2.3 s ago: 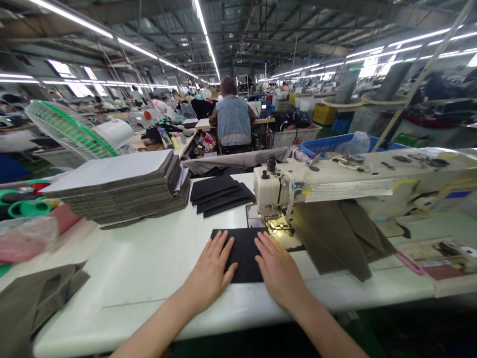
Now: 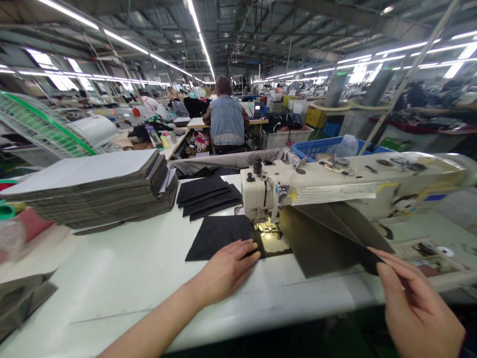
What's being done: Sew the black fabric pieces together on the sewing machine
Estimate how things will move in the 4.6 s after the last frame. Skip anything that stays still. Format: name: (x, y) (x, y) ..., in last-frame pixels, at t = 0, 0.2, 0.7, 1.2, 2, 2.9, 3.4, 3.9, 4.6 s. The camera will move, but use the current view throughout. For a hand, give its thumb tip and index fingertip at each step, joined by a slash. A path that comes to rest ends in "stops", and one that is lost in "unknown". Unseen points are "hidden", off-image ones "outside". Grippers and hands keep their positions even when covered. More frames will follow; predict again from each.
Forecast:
black and olive fabric piece: (224, 236) (223, 229) (221, 217) (218, 217) (217, 214) (215, 223) (214, 168) hidden hidden
stack of folded black fabric pieces: (208, 195) (208, 195) (208, 195) (208, 195) (208, 195) (208, 195) (191, 164) hidden hidden
black and olive fabric piece: (334, 229) (336, 231) (335, 232) (333, 233) (317, 250) hidden hidden (244, 270) (227, 288)
left hand: (251, 269)/(264, 259) (249, 260)/(261, 249) (246, 241)/(256, 232) (245, 239)/(256, 229) (255, 253)/(252, 249) (204, 238)/(201, 215) (225, 176)/(221, 171) (223, 275)/(236, 256) (179, 342)/(223, 317)
right hand: (381, 269)/(373, 259) (389, 275)/(383, 265) (387, 274)/(383, 270) (379, 266)/(372, 256) (326, 302)/(308, 289) unknown

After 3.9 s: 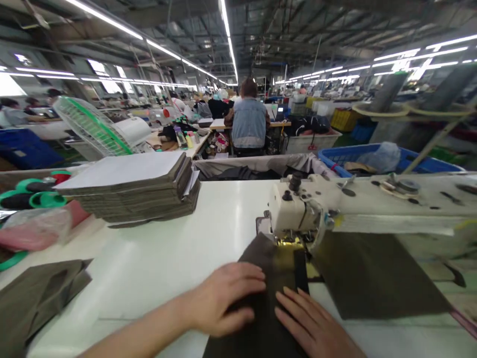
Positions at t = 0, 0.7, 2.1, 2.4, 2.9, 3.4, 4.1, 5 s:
black and olive fabric piece: (268, 293) (248, 312) (253, 288) (253, 286) (250, 288) (250, 289) (252, 271) (248, 246)
left hand: (246, 296)/(260, 276) outside/(244, 347) (221, 276)/(219, 282) (221, 273)/(218, 277) (220, 265)/(215, 272) (256, 283)/(267, 261) (274, 281)/(283, 259) (268, 279)/(284, 276)

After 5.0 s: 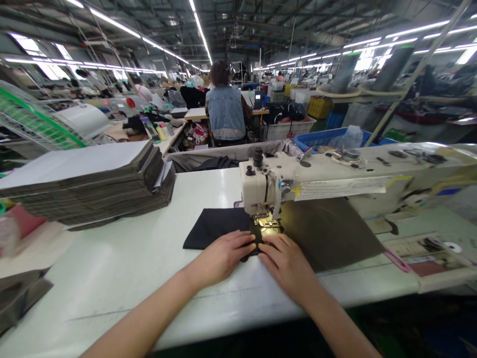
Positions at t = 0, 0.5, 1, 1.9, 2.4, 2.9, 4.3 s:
black and olive fabric piece: (224, 229) (219, 210) (217, 212) (232, 254) (233, 255) (232, 250) (221, 216)
left hand: (243, 254)/(259, 250) (241, 227)/(255, 225) (235, 229)/(246, 214) (208, 262)/(227, 239) (240, 261)/(244, 238) (246, 257)/(253, 233) (247, 242)/(257, 234)
right hand: (261, 253)/(258, 247) (257, 243)/(255, 238) (259, 254)/(257, 248) (246, 248)/(240, 243) (264, 261)/(256, 245) (264, 255)/(256, 241) (321, 263)/(316, 271)

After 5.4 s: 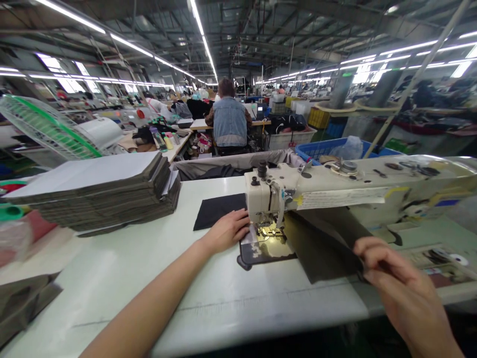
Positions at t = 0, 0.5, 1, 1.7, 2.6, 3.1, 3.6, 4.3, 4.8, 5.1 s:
black and olive fabric piece: (222, 211) (213, 203) stops
black and olive fabric piece: (328, 239) (293, 286) (250, 294) (245, 278) (246, 280) (244, 280) (245, 287) (243, 276) (235, 266) (234, 260)
left hand: (248, 229)/(253, 223) (256, 322)/(274, 313) (212, 312)/(231, 302) (215, 268)/(213, 277) (215, 266)/(212, 273) (216, 264)/(212, 271) (212, 261)/(209, 266) (241, 279)/(246, 252) (258, 272)/(259, 244) (254, 265)/(258, 238)
right hand: (367, 270)/(376, 279) (281, 356)/(271, 346) (289, 318)/(265, 299) (272, 269)/(265, 265) (274, 270)/(267, 266) (273, 270)/(267, 267) (275, 279)/(269, 269) (245, 270)/(238, 249) (267, 268)/(260, 254) (263, 262)/(257, 249)

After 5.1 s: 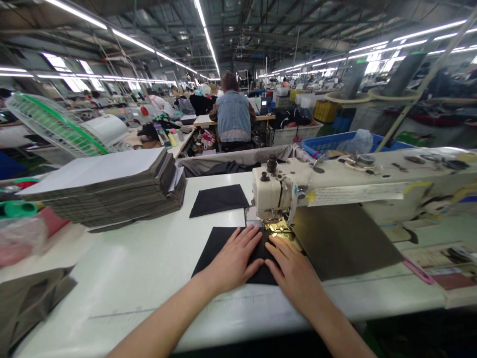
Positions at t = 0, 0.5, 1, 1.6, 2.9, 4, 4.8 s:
black and olive fabric piece: (241, 256) (241, 252) (235, 234) (229, 215) (248, 261) (245, 255) (236, 250)
left hand: (262, 261)/(265, 235) (260, 260)/(265, 237) (256, 269)/(274, 262) (251, 237)/(266, 231) (231, 263)/(244, 241) (260, 258)/(266, 235) (262, 289)/(280, 279)
right hand: (271, 258)/(264, 245) (274, 261)/(266, 248) (275, 262)/(270, 256) (272, 254)/(269, 249) (260, 256)/(254, 248) (271, 259)/(264, 243) (335, 276)/(327, 279)

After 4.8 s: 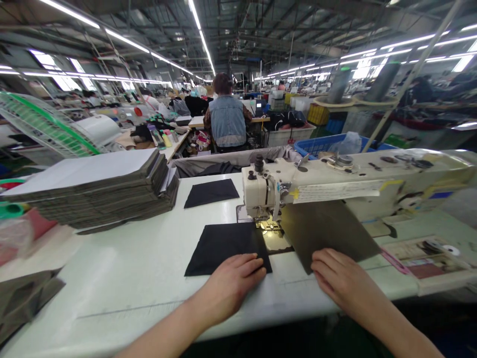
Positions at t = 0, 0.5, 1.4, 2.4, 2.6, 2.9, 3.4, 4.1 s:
black and olive fabric piece: (227, 248) (226, 234) (221, 213) (215, 198) stops
black and olive fabric piece: (328, 233) (327, 231) (320, 231) (293, 263) (287, 270) (241, 293) (245, 256) (245, 259)
left hand: (251, 285)/(269, 275) (248, 261)/(264, 256) (245, 231)/(259, 229) (259, 263)/(266, 251) (258, 308)/(275, 299) (205, 333)/(240, 319) (218, 256)/(221, 260) (216, 257)/(216, 263)
right hand: (320, 270)/(313, 273) (320, 263)/(315, 269) (340, 240)/(341, 243) unknown

